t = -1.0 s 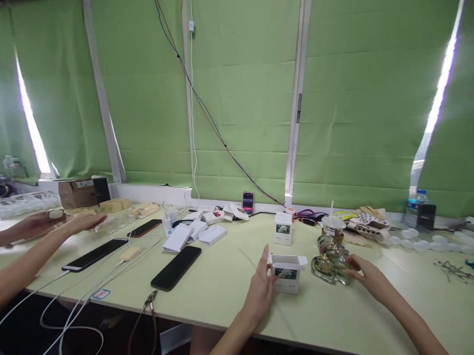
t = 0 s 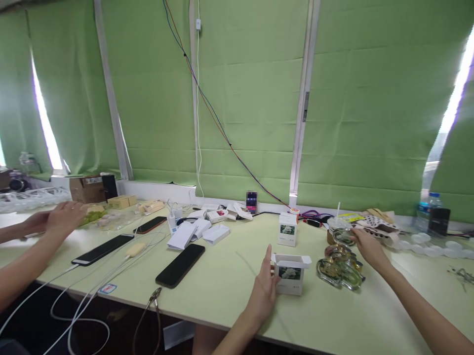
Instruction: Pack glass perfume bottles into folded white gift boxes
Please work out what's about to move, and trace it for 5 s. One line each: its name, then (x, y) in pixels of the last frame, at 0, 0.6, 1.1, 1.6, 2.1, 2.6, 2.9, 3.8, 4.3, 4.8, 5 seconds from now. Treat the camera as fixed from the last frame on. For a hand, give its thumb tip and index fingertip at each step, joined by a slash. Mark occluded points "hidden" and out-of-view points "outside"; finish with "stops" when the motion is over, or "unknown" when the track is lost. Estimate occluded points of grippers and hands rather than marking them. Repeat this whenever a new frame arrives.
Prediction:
round glass perfume bottle: (344, 238) (340, 287) (335, 299) (331, 300) (330, 299) (332, 301) (332, 301) (333, 303) (324, 303) (327, 305) (327, 306)
silver spray nozzle: hidden hidden hidden hidden (385, 290) (384, 286) (380, 300) (354, 296) (339, 293) (341, 296) (342, 297)
silver bottle cap: hidden hidden hidden hidden hidden (394, 286) (384, 302) (392, 301) stops
left hand: (279, 275)/(268, 247) (278, 274)/(265, 245) (333, 321)/(332, 282) (322, 315)/(327, 298) (324, 315)/(328, 297) (324, 315)/(328, 295) (324, 315)/(328, 295) (329, 311)/(329, 305) (320, 299)/(317, 285) (326, 300)/(324, 294) (326, 300)/(324, 295)
right hand: (354, 233)/(350, 230) (353, 279)/(344, 273) (365, 275)/(355, 271) (362, 275)/(353, 270) (386, 285)/(384, 287) (384, 285)/(382, 281) (374, 303)/(371, 298) (372, 304)/(367, 304) (341, 289)/(338, 283) (345, 293)/(339, 287) (345, 294)/(339, 288)

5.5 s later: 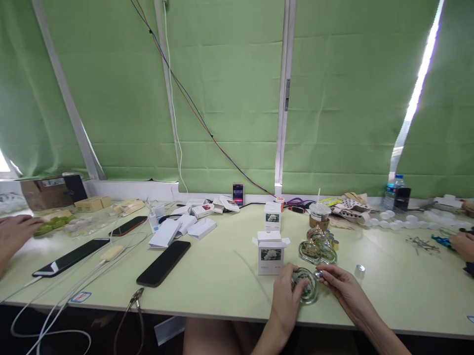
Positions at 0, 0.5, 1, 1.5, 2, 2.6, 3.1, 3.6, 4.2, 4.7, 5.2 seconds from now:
right hand: (322, 272)/(319, 268) (321, 275)/(318, 271) (320, 278)/(317, 275) (318, 276)/(315, 283) (320, 272)/(324, 297) (323, 277)/(314, 273) (321, 275)/(323, 291) (329, 271)/(318, 278) (320, 276)/(320, 288) (324, 276)/(317, 269) (322, 276)/(321, 290)

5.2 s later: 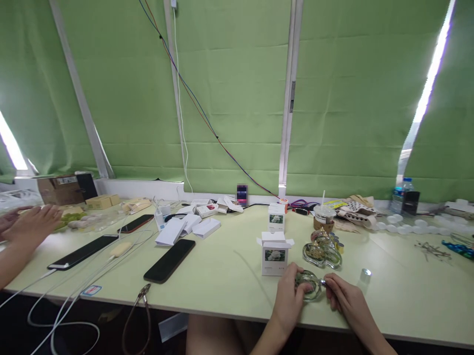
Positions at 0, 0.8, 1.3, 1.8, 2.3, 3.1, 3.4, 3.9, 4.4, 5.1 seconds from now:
round glass perfume bottle: (308, 285) (307, 284) (306, 284) (308, 286) (309, 286) (308, 286) (309, 286) (309, 288) (315, 286) (317, 281)
silver bottle cap: (365, 276) (365, 276) (365, 276) (365, 276) (366, 277) (335, 277) (330, 282) (328, 283) (330, 276) (332, 275)
left hand: (305, 287)/(307, 277) (304, 286)/(304, 274) (303, 283)/(302, 273) (306, 287)/(305, 276) (306, 287)/(305, 276) (306, 287)/(304, 275) (308, 287)/(306, 276) (307, 289)/(306, 278) (310, 295)/(304, 276) (270, 267)/(262, 235)
right hand: (327, 278)/(326, 292) (328, 279)/(322, 276) (327, 281)/(322, 271) (335, 275)/(328, 280) (360, 274)/(360, 264) (341, 275)/(335, 271) (337, 285)/(330, 279) (333, 285)/(325, 278) (326, 287)/(324, 266) (331, 284)/(332, 264)

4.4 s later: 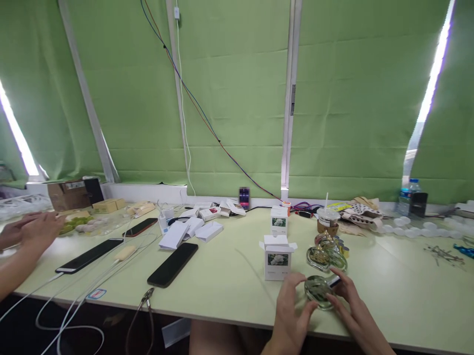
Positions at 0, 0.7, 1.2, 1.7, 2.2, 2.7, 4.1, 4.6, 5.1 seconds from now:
white gift box with white flower picture: (278, 259) (277, 261) (288, 267) (282, 269) (282, 272) (283, 271) (288, 278) stops
round glass perfume bottle: (319, 291) (322, 286) (323, 261) (281, 261) (282, 262) hidden hidden hidden hidden
silver bottle cap: (335, 281) (336, 280) (349, 264) (292, 261) (286, 259) (281, 256) hidden hidden hidden
left hand: (314, 301)/(307, 281) (273, 271)/(265, 239) (271, 276)/(281, 260) (265, 278)/(274, 255) (268, 280)/(281, 264) (270, 276)/(276, 257) (275, 282)/(278, 260) (276, 282)/(281, 266) (276, 282)/(282, 266)
right hand: (331, 293)/(328, 270) (336, 289)/(336, 268) (334, 270)/(349, 254) (296, 265)/(286, 252) (285, 264)/(277, 263) (294, 264)/(284, 248) (306, 260)/(300, 251) (306, 263)/(297, 271) (306, 261)/(305, 261)

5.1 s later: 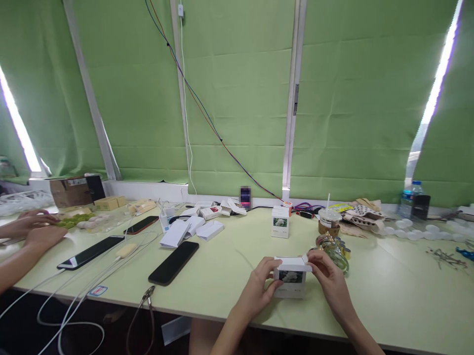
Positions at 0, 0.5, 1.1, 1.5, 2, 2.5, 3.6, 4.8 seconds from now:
white gift box with white flower picture: (290, 278) (295, 279) (295, 279) (295, 280) (295, 280) (295, 280) (290, 278) (279, 235)
left hand: (277, 282)/(284, 267) (283, 291)/(287, 273) (286, 295)/(286, 276) (284, 294)/(285, 277) (285, 295)/(286, 277) (285, 297)/(282, 270) (281, 286)/(283, 261) (270, 249)/(272, 223)
right hand: (308, 261)/(308, 262) (324, 270)/(302, 273) (306, 266)/(299, 268) (304, 266)/(301, 274) (301, 266)/(295, 272) (301, 265)/(294, 271) (298, 274)/(292, 261) (299, 278)/(294, 252)

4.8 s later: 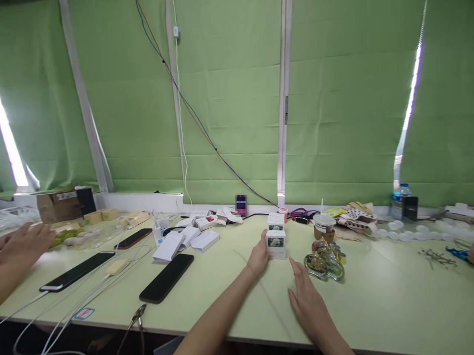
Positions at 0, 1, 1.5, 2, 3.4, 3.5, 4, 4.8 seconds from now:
flat white gift box with yellow flower picture: (232, 215) (232, 215) (232, 213) (244, 240) (263, 288) (263, 289) (270, 287) (271, 286)
folded white cardboard insert: (205, 240) (205, 240) (205, 240) (205, 240) (242, 250) (245, 251) (244, 250) (240, 252)
left hand: (267, 258)/(268, 231) (265, 231)/(257, 218) (236, 215)/(235, 214) (228, 230)/(227, 231) (242, 253)/(243, 251) (247, 257)/(247, 255) (246, 257)/(245, 255) (268, 301)/(260, 278)
right hand: (296, 287)/(291, 259) (295, 295)/(286, 268) (295, 301)/(283, 276) (293, 300)/(282, 277) (277, 320)/(273, 316) (277, 318)/(271, 314) (280, 314)/(271, 306) (279, 310)/(273, 310)

